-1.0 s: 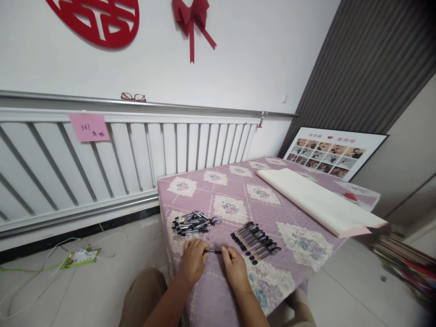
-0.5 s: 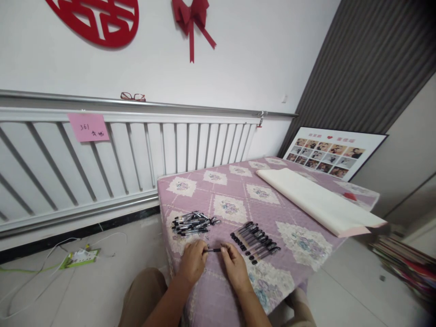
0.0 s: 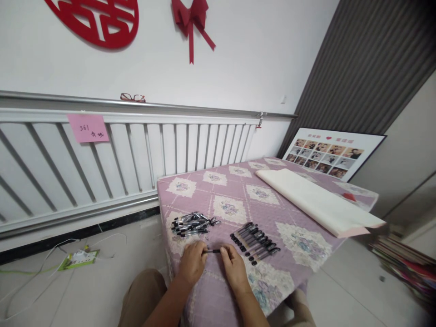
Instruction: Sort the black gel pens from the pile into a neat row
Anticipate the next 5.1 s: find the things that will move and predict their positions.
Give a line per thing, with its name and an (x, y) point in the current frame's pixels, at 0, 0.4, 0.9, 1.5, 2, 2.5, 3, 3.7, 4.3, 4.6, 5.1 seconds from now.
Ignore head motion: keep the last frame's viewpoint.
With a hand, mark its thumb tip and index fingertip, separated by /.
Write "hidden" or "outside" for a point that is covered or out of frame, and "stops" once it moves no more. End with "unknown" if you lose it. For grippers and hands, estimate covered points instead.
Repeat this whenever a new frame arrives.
black gel pen: (209, 251) (209, 251) (209, 250) (209, 250) (209, 250) (208, 246) (200, 238) (203, 241) (208, 253) (210, 254) (213, 253)
clear pen cap with black clip: (214, 222) (214, 222) (214, 222) (214, 222) (214, 222) (214, 222) (212, 220) (219, 230) (235, 251) (232, 251) (225, 249)
left hand: (203, 255)/(207, 252) (203, 254)/(207, 252) (203, 255)/(207, 252) (204, 255)/(207, 253) (204, 255)/(207, 253) (205, 250)/(208, 249) (199, 243)/(203, 236) (201, 244)/(205, 242) (208, 254)/(208, 256) (209, 255)/(210, 257) (209, 254)/(213, 256)
right hand: (221, 247)/(220, 249) (221, 248)/(220, 255) (221, 249)/(219, 251) (221, 249)/(219, 250) (221, 248)/(219, 249) (224, 248)/(221, 246) (218, 227)/(215, 222) (220, 235)/(217, 229) (237, 252)/(239, 248) (232, 253)/(234, 247) (225, 253)/(226, 246)

